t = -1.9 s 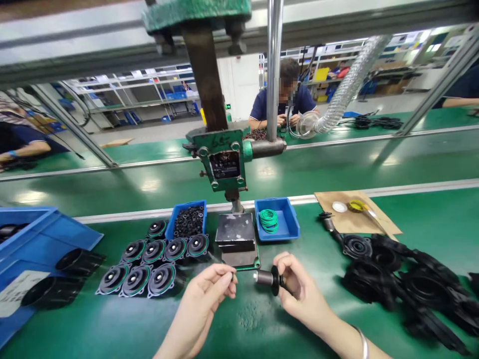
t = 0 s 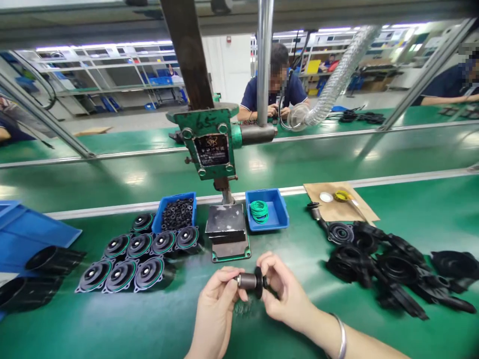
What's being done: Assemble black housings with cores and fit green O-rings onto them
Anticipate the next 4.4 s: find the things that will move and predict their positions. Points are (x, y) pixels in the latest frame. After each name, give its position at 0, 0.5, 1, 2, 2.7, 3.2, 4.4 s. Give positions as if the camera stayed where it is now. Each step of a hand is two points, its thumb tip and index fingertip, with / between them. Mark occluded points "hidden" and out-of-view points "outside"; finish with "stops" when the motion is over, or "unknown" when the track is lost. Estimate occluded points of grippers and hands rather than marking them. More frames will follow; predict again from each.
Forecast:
small black rubber ring: (239, 281) hidden hidden (231, 267) (238, 273) (235, 279) hidden
left hand: (238, 281)/(240, 278) (236, 273)/(242, 274) (240, 275)/(240, 272) (232, 267)/(230, 264) (237, 281)/(245, 269) (244, 284)/(235, 282) (236, 281)/(240, 277)
right hand: (260, 292)/(267, 279) (267, 298)/(260, 295) (267, 299)/(268, 282) (261, 290)/(270, 274) (266, 294)/(269, 277) (269, 300)/(269, 285) (258, 274)/(258, 272)

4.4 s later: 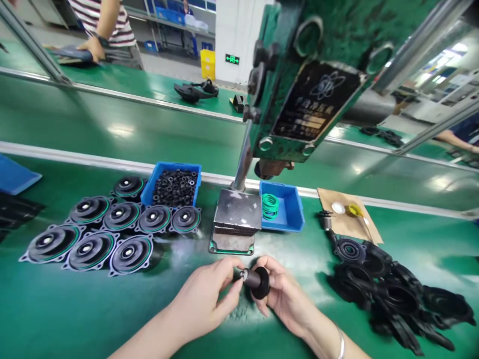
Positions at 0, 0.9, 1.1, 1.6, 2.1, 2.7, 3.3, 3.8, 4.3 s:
dark cylindrical core with black impeller disc: (255, 280) (250, 298) (250, 297) (254, 277) (241, 281) (248, 290) (243, 288) (237, 282) (240, 280)
left hand: (238, 282)/(242, 278) (230, 317)/(235, 300) (230, 314)/(234, 298) (251, 289)/(255, 269) (249, 284)/(241, 283) (242, 284)/(240, 295) (253, 289)/(243, 294) (248, 290)/(244, 275) (258, 266)/(259, 263)
right hand: (265, 279)/(263, 276) (259, 300)/(260, 290) (256, 297)/(260, 289) (260, 294)/(269, 282) (256, 293)/(258, 267) (257, 296)/(252, 291) (262, 267)/(258, 268) (271, 266)/(259, 254) (283, 277)/(266, 257)

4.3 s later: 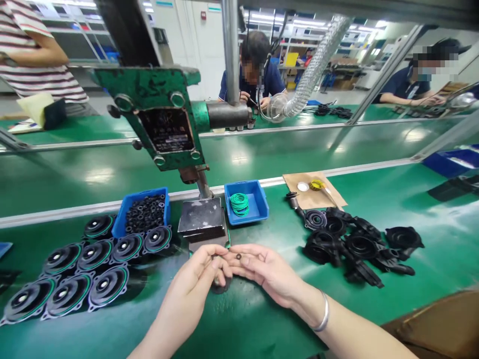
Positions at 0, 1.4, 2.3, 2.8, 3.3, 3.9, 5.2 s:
dark cylindrical core with black impeller disc: (219, 278) (219, 278) (219, 278) (219, 278) (219, 278) (231, 272) (240, 268)
small black rubber ring: (239, 256) hidden hidden hidden (257, 215) stops
left hand: (220, 259)/(226, 257) (252, 272)/(249, 265) (264, 227)/(252, 224) (268, 204)/(264, 205) (172, 208)/(170, 216) (163, 214)/(157, 215) (234, 267)/(231, 264)
right hand: (242, 261)/(232, 251) (254, 271)/(250, 265) (246, 263)/(244, 265) (242, 271)/(240, 270) (237, 301)/(222, 268) (225, 283)/(231, 274) (239, 274)/(239, 267)

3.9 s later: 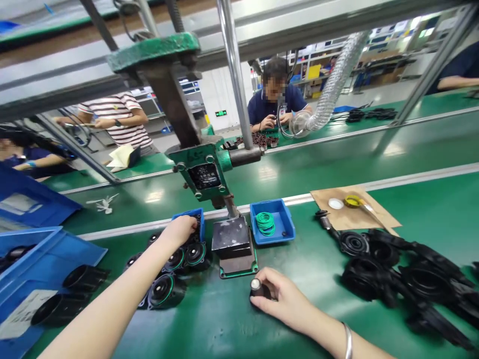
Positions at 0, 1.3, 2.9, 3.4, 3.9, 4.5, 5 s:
dark cylindrical core with black impeller disc: (259, 292) (267, 288) hidden hidden (270, 290) (265, 289) (265, 309)
black cylindrical housing: hidden hidden (14, 334) (36, 324) (133, 344) (226, 310) (242, 308)
left hand: (201, 230)/(196, 230) (260, 286)/(257, 283) (266, 323)/(261, 296) (55, 299)/(26, 305) (148, 344)/(130, 313) (237, 304)/(228, 303) (238, 297)/(236, 289)
right hand: (253, 302)/(259, 294) (266, 294)/(266, 287) unknown

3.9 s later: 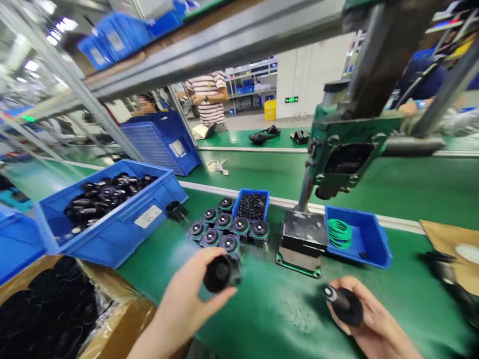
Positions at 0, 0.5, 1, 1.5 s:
dark cylindrical core with black impeller disc: (344, 303) (341, 300) (341, 319) (350, 319)
black cylindrical housing: (220, 274) (286, 293) (316, 303) (331, 309)
left hand: (223, 280)/(216, 251) (294, 293)/(282, 287) (310, 291)/(301, 280) (339, 337)/(327, 290)
right hand: (363, 309)/(341, 290) (355, 309)/(349, 298) (334, 326)/(338, 306) (359, 340)/(347, 321)

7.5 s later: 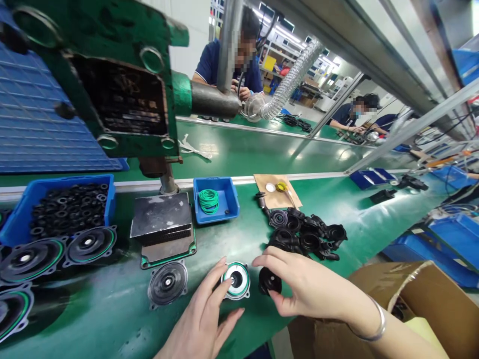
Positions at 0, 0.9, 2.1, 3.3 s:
black housing with green O-ring: (237, 281) (243, 284) (238, 284) (230, 294)
black core with impeller disc: (270, 280) hidden (260, 279) hidden
left hand: (231, 305)/(232, 280) (228, 308)/(240, 301) (237, 302)/(232, 269) (239, 300)/(237, 262)
right hand: (278, 291)/(254, 269) (279, 284)/(254, 271) (271, 296)/(256, 274) (208, 279)/(201, 242)

